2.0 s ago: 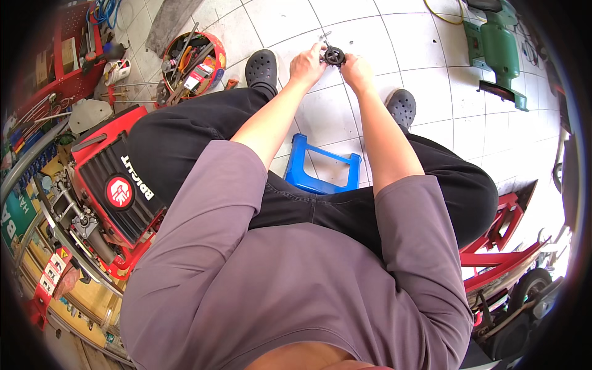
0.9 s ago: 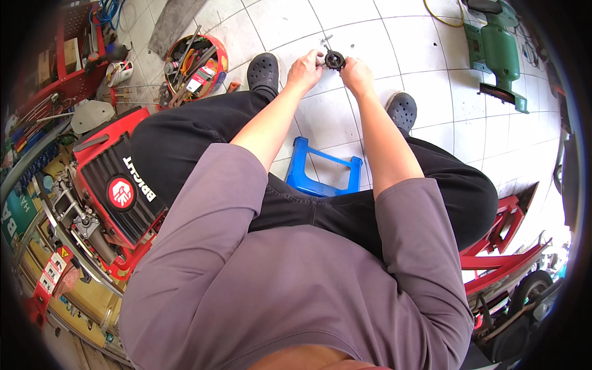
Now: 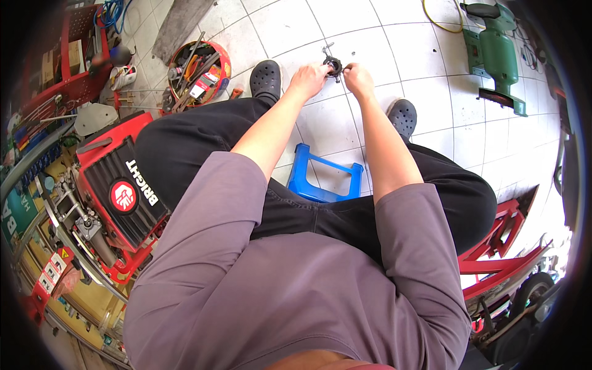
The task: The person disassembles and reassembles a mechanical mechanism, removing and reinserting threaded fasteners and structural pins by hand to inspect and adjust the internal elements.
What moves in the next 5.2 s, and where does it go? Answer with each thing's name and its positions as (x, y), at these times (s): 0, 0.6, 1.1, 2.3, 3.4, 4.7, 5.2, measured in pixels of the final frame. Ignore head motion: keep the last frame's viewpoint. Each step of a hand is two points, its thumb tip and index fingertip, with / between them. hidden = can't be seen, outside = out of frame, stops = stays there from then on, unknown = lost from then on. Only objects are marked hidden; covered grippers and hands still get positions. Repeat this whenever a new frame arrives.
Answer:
cylindrical metal mechanism with sprocket and central rod: (333, 67) (343, 79) (360, 89) (382, 164) stops
silver hex bolt with nut: hidden hidden (328, 79) (407, 45) (414, 56) (405, 69) (386, 73)
left hand: (325, 76)/(331, 68) (336, 91)/(341, 85) (333, 82)/(334, 78) (372, 31)/(374, 16) (376, 48)/(377, 23) (375, 58)/(376, 30) (385, 104)/(405, 67)
right hand: (347, 70)/(346, 70) (343, 68)/(350, 83) (374, 87)/(372, 97) (411, 68)/(420, 38) (428, 76)/(430, 63) (425, 84)/(413, 79) (425, 89)/(407, 93)

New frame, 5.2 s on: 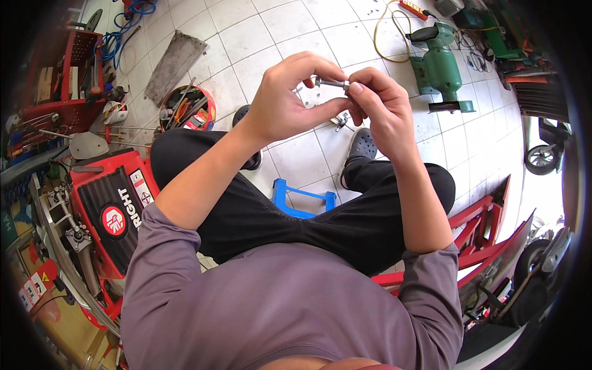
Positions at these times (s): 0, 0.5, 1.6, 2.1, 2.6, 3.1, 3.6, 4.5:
silver hex bolt with nut: (332, 83) (330, 82) (342, 79) (340, 80) (340, 81) (339, 82) (339, 84) (345, 77)
left hand: (336, 104)/(342, 77) (338, 107)/(337, 76) (323, 122)/(328, 87) (337, 110)/(334, 81) (325, 111)/(325, 75) (330, 108)/(337, 75) (334, 109)/(331, 88) (337, 114)/(334, 81)
right hand: (353, 85)/(345, 92) (352, 85)/(345, 90) (363, 81)/(354, 87) (363, 81)/(353, 86) (363, 81)/(354, 87) (361, 80)/(351, 88) (357, 75)/(344, 95) (365, 70)/(357, 86)

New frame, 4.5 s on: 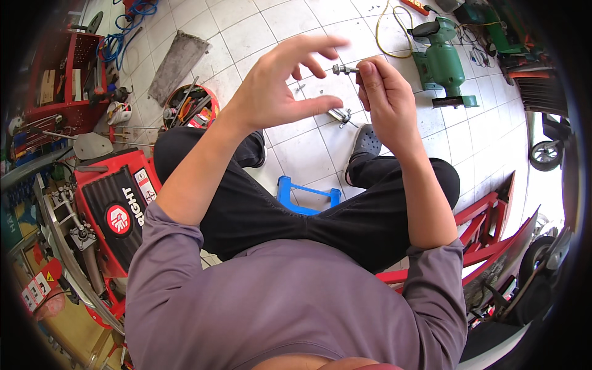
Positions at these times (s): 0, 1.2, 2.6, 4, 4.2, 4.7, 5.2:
cylindrical metal mechanism with sprocket and central rod: (339, 115) (339, 115) (339, 115) (334, 112) (332, 110) (328, 101) (331, 40)
silver hex bolt with nut: (346, 70) (349, 66) hidden hidden hidden hidden (278, 8)
left hand: (339, 107)/(335, 75) (330, 94)/(327, 62) (308, 51)/(306, 40) (303, 105)/(303, 99) (312, 106)/(309, 100) (310, 90)/(308, 93) (280, 2)/outside
right hand: (366, 63)/(359, 79) (366, 61)/(357, 77) (361, 45)/(353, 57) (340, 108)/(346, 107) (332, 107)/(337, 104) (326, 96)/(335, 93) (338, 27)/(354, 17)

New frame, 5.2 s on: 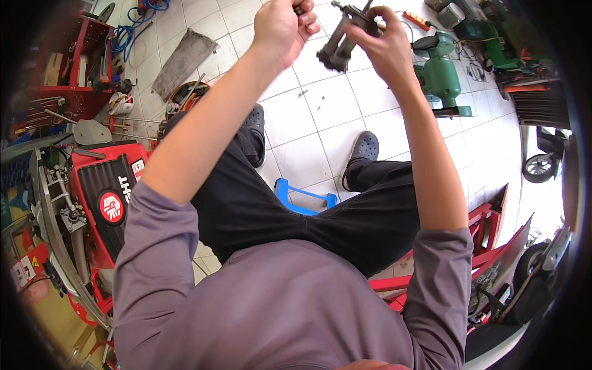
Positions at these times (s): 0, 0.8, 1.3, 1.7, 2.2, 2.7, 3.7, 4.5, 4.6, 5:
cylindrical metal mechanism with sprocket and central rod: (346, 39) (340, 111) (343, 110) (347, 98) (358, 96) (352, 92) (332, 99) (321, 95) stops
silver hex bolt with nut: (299, 9) (343, 78) (347, 77) (350, 77) hidden hidden (324, 87) stops
left hand: (301, 4)/outside (338, 59)/(346, 57) (343, 75)/(356, 77) (335, 52)/(348, 45) (318, 87)/(319, 78) (326, 98)/(333, 88) (322, 90)/(329, 93) (320, 89)/(326, 89) stops
right hand: (350, 31)/(364, 25) (342, 100)/(352, 89) (343, 98)/(354, 88) (352, 96)/(369, 83) (353, 108)/(394, 86) (352, 94)/(381, 79) (334, 95)/(354, 80) (334, 98)/(327, 95) stops

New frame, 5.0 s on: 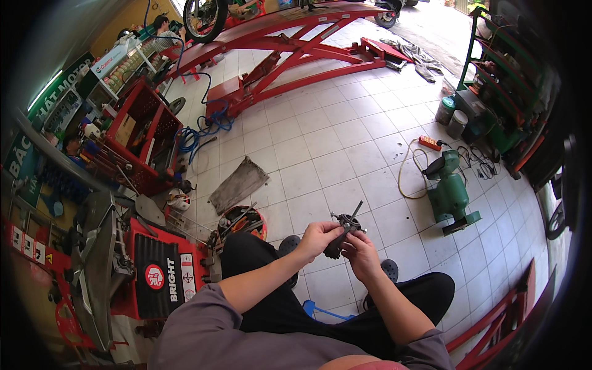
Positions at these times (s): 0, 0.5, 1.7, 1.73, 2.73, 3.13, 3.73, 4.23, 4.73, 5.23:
cylindrical metal mechanism with sprocket and central rod: (342, 232) (345, 234) (349, 227) (350, 227) (354, 228) (312, 238) (308, 248) (326, 234) (353, 219) (352, 235)
left hand: (341, 228)/(344, 228) (337, 222)/(343, 228) (345, 225)/(344, 228) (345, 226)/(344, 228) (349, 238)/(342, 227) (301, 228)/(307, 233) (299, 232)/(302, 233) (313, 218)/(314, 220) (342, 205)/(347, 207) (346, 249)/(348, 226)
right hand: (350, 234)/(348, 232) (352, 233)/(350, 230) (355, 231)/(352, 232) (355, 231)/(353, 232) (357, 238)/(358, 231) (332, 253)/(335, 251) (322, 228)/(317, 224) (338, 221)/(334, 216) (396, 207)/(391, 198) (384, 211)/(379, 209)

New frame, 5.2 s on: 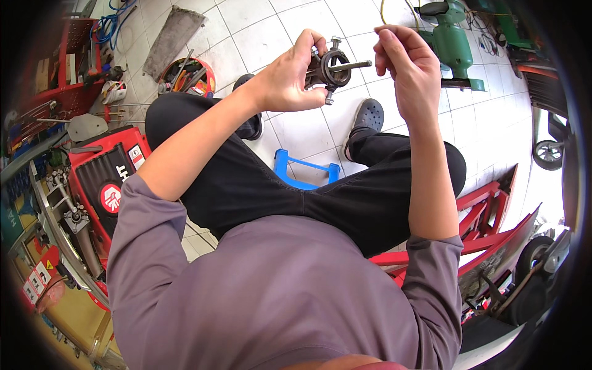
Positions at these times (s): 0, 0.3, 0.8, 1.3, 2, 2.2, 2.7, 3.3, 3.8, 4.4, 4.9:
cylindrical metal mechanism with sprocket and central rod: (328, 69) (332, 79) (375, 108) (389, 132) (342, 107) (340, 111) (340, 112) (330, 103) (321, 94) stops
silver hex bolt with nut: hidden hidden (366, 80) (388, 107) hidden hidden hidden hidden hidden hidden hidden
left hand: (320, 91)/(320, 56) (318, 78)/(322, 61) (357, 94)/(368, 83) (389, 117)/(391, 108) (339, 99)/(336, 96) (337, 102)/(335, 100) (337, 106)/(336, 106) (326, 98)/(323, 96) (319, 100)/(317, 100) (310, 85)/(311, 91) (309, 86)/(312, 92)
right hand: (386, 36)/(376, 32) (349, 69)/(347, 60) (395, 111)/(398, 109) (410, 124)/(411, 125) (348, 98)/(351, 98) (344, 102)/(347, 104) (346, 101)/(345, 98) (328, 90)/(332, 87) (319, 101)/(323, 82) (317, 101)/(330, 98) (317, 100)/(328, 102)

